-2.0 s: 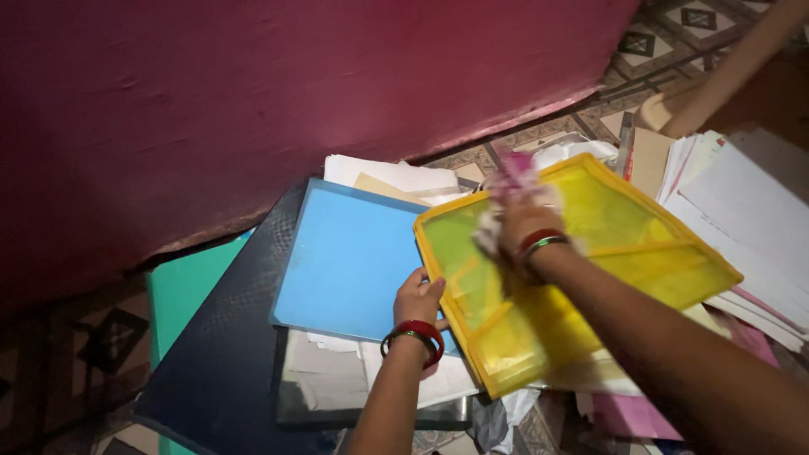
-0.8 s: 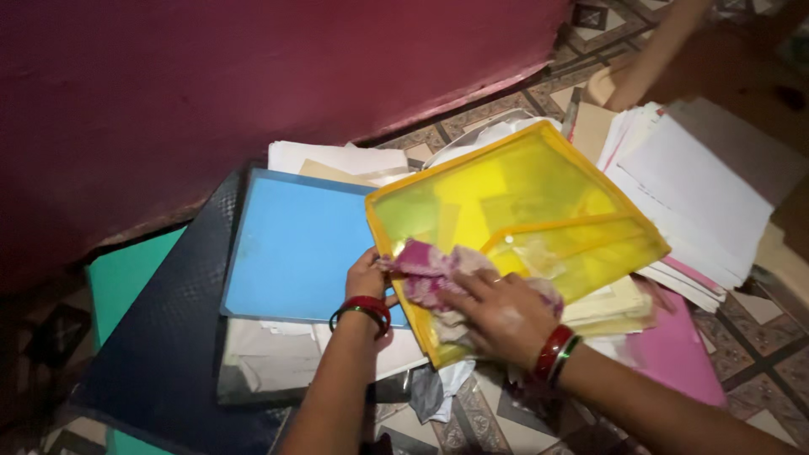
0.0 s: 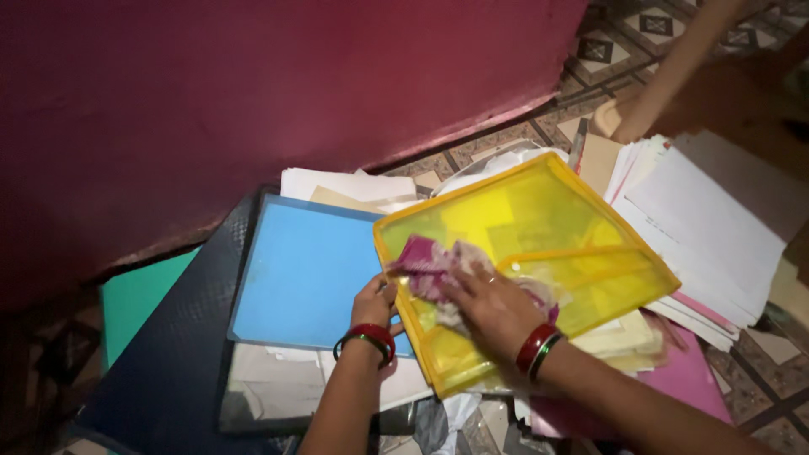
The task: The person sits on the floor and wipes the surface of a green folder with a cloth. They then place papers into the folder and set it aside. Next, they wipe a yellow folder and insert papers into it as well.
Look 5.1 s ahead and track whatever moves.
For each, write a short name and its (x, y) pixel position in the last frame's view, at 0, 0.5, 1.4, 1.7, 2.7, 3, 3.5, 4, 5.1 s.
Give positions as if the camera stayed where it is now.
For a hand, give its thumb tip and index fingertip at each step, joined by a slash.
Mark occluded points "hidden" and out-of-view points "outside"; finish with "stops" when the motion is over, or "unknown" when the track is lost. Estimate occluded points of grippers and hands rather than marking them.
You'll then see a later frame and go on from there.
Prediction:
yellow translucent plastic folder: (518, 265) (515, 275) (520, 273) (526, 265) (515, 265) (514, 267) (522, 266) (521, 263) (552, 247)
pink and white patterned cloth: (445, 272) (545, 188) (539, 184) (414, 213) (510, 266) (493, 268) (485, 301) (526, 241) (465, 246)
left hand: (394, 283)/(400, 274) (395, 285)/(401, 278) (397, 284)/(402, 278) (400, 286)/(405, 278) (399, 284)/(402, 275) (398, 284)/(400, 274) (399, 283)/(401, 274) (401, 283)/(404, 276) (388, 298)/(407, 300)
right hand: (452, 319)/(445, 280) (538, 214)/(543, 196) (505, 217)/(532, 188) (405, 258)/(411, 215) (516, 315)/(507, 281) (509, 302)/(492, 277) (519, 335)/(485, 303) (540, 284)/(525, 250) (477, 265)/(484, 250)

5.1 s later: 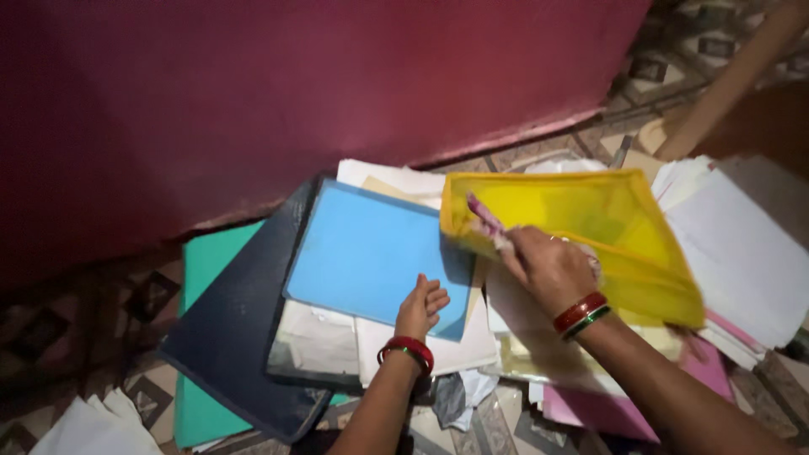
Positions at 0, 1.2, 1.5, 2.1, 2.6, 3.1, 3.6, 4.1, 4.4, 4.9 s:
yellow translucent plastic folder: (575, 238) (506, 260) (506, 253) (509, 254) (509, 247) (499, 253) (510, 249) (501, 252) stops
pink and white patterned cloth: (496, 230) (572, 226) (446, 249) (564, 188) (407, 238) (586, 226) (433, 278) (576, 245) (461, 283) (548, 245)
left hand: (421, 276)/(438, 283) (418, 305)/(414, 287) (405, 297)/(406, 285) stops
right hand: (505, 248)/(513, 236) (551, 259)/(571, 229) (427, 306)/(415, 273) (527, 221)/(552, 197) (403, 309)/(405, 268) (555, 269)/(584, 239) (439, 340)/(438, 292) (546, 294)/(562, 259) (458, 351)/(457, 306) (522, 295)/(540, 260)

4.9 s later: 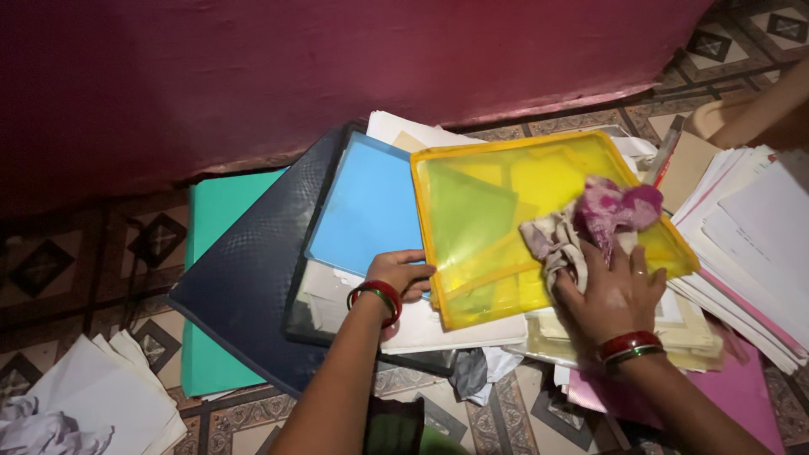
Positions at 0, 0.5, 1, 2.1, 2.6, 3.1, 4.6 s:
pink and white patterned cloth: (597, 225) (463, 235) (565, 186) (537, 169) (531, 213) (503, 238) (557, 224)
right hand: (560, 276)/(585, 240) (502, 290)/(490, 258) (540, 229)/(544, 205) (521, 234)/(535, 204) (548, 275)/(561, 220) (505, 310)/(521, 273) (571, 267)/(575, 251)

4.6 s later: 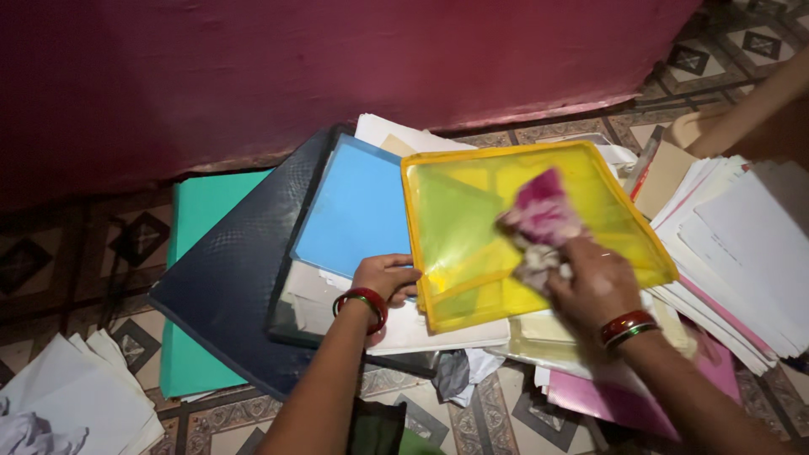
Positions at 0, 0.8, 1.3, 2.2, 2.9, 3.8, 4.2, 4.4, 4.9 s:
yellow translucent plastic folder: (528, 233) (526, 232) (525, 226) (529, 233) (540, 228) (527, 225) (555, 110) (564, 88) (466, 229)
pink and white patterned cloth: (541, 225) (449, 261) (578, 187) (605, 164) (445, 239) (565, 238) (628, 205) (609, 228) (622, 272)
left hand: (417, 274)/(417, 262) (415, 274)/(417, 265) (418, 270)/(418, 260) (422, 267)/(422, 257) (419, 273)/(420, 264) (434, 248)/(441, 252) (448, 205)/(467, 209) (467, 258)/(441, 244) (418, 310)/(404, 280)
right hand: (553, 267)/(558, 252) (489, 321)/(468, 284) (564, 234)/(575, 195) (588, 214)/(600, 181) (474, 308)/(462, 270) (556, 319)/(578, 265) (636, 200)/(641, 174) (651, 180)/(629, 183) (638, 252)/(655, 246)

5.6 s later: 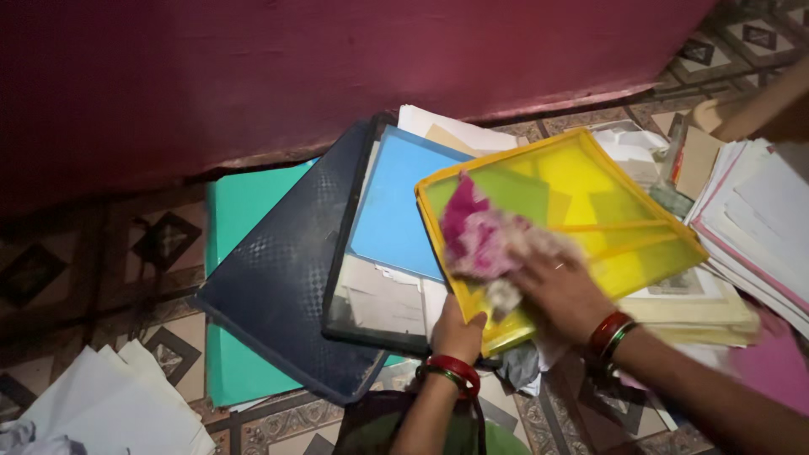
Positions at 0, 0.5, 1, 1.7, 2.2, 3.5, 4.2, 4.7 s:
yellow translucent plastic folder: (550, 234) (548, 238) (543, 232) (532, 227) (529, 233) (511, 235) stops
pink and white patterned cloth: (488, 243) (582, 173) (485, 239) (735, 262) (804, 358) outside stops
left hand: (482, 315)/(464, 303) (482, 319)/(471, 297) (481, 310)/(474, 296) (479, 314)/(481, 306) (483, 315)/(487, 305) (803, 320)/(789, 266) outside outside/(806, 278)
right hand: (525, 308)/(503, 266) (567, 211)/(568, 193) (524, 298)/(508, 268) (734, 334)/(724, 297) outside/(793, 363) outside outside outside

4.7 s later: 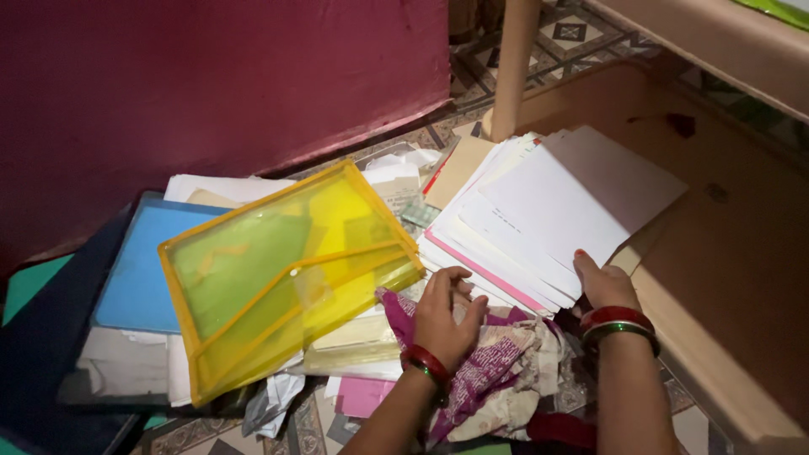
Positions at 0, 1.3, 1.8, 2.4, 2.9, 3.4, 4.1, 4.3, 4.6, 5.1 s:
stack of white papers: (550, 221) (551, 224) (574, 220) (520, 175) (491, 182) (507, 144) (495, 163) (482, 184) (478, 201) (433, 198)
left hand: (482, 298)/(469, 277) (473, 293)/(470, 286) (463, 284)/(465, 283) (346, 228)/(388, 234) (380, 264)/(379, 242) (377, 222)/(371, 197) (399, 281)/(386, 245) (389, 264)/(374, 240) (388, 261)/(378, 243) (376, 252)/(353, 226)
right hand: (576, 253)/(581, 284) (578, 237)/(580, 229) (604, 246)/(589, 249) (516, 257)/(513, 242) (501, 270)/(508, 265) (521, 234)/(540, 266) (494, 248)/(509, 244) (493, 263)/(506, 271) (538, 240)/(532, 256) (493, 243)/(500, 213)

